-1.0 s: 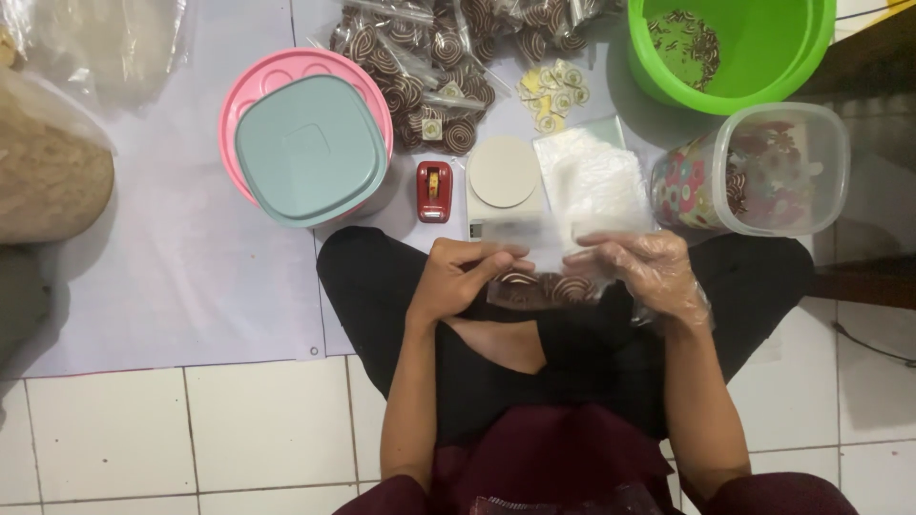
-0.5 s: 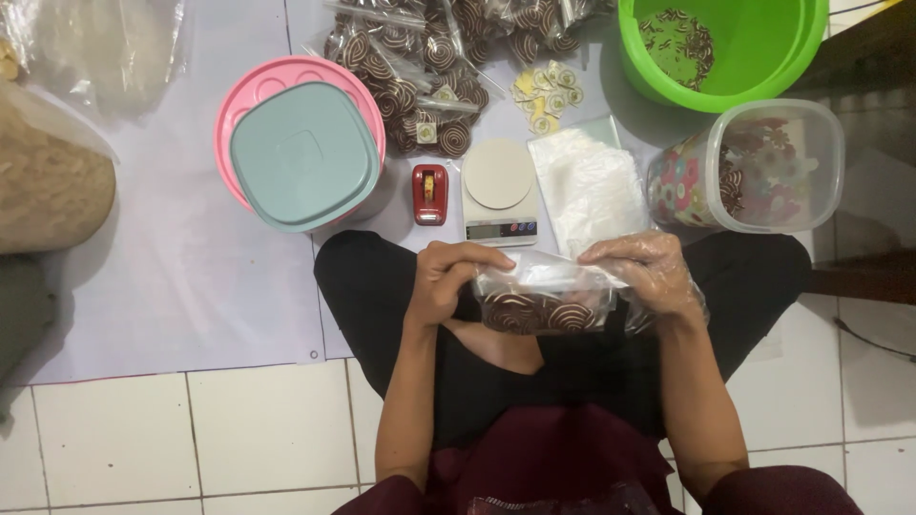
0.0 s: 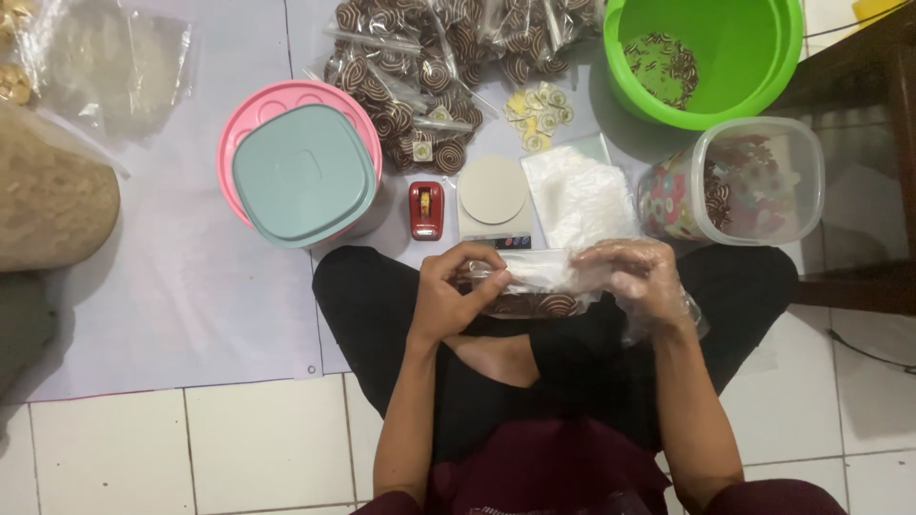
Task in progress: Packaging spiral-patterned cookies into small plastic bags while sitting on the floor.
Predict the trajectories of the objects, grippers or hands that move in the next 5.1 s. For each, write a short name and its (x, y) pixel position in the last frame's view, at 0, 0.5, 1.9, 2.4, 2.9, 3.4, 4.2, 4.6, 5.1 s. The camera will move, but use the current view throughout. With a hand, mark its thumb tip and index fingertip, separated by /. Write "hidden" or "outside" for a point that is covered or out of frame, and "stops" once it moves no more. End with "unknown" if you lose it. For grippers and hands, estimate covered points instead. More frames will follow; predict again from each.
small clear plastic bag of spiral cookies: (538, 288) (533, 288) (542, 298) (540, 294) (541, 300) (543, 292) (536, 290) (531, 286) (527, 303)
left hand: (507, 280)/(503, 267) (504, 278)/(509, 252) (517, 286)/(527, 270) (524, 290)/(531, 275) (504, 293)/(531, 286) (528, 291)/(535, 284) (532, 275)/(535, 264) (532, 277)/(522, 251) (526, 278)/(519, 290)
right hand: (599, 285)/(576, 265) (579, 266)/(579, 254) (570, 275)/(562, 263) (567, 284)/(562, 260) (579, 294)/(573, 286) (567, 283)/(567, 271) (551, 269)/(544, 263) (543, 273)/(543, 272) (542, 273)/(542, 274)

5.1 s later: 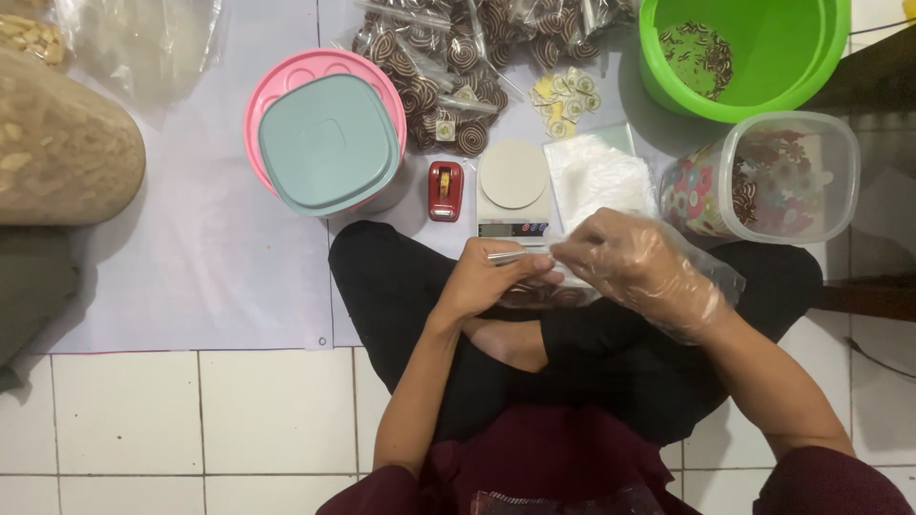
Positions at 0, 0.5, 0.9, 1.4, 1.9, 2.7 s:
small clear plastic bag of spiral cookies: (545, 283) (537, 281) (549, 272) (534, 281) (550, 272) (540, 302)
left hand: (545, 259)/(537, 271) (551, 253)/(552, 251) (553, 252)/(556, 247) (548, 260)/(550, 242) (548, 259)/(545, 231) (540, 273)/(542, 280)

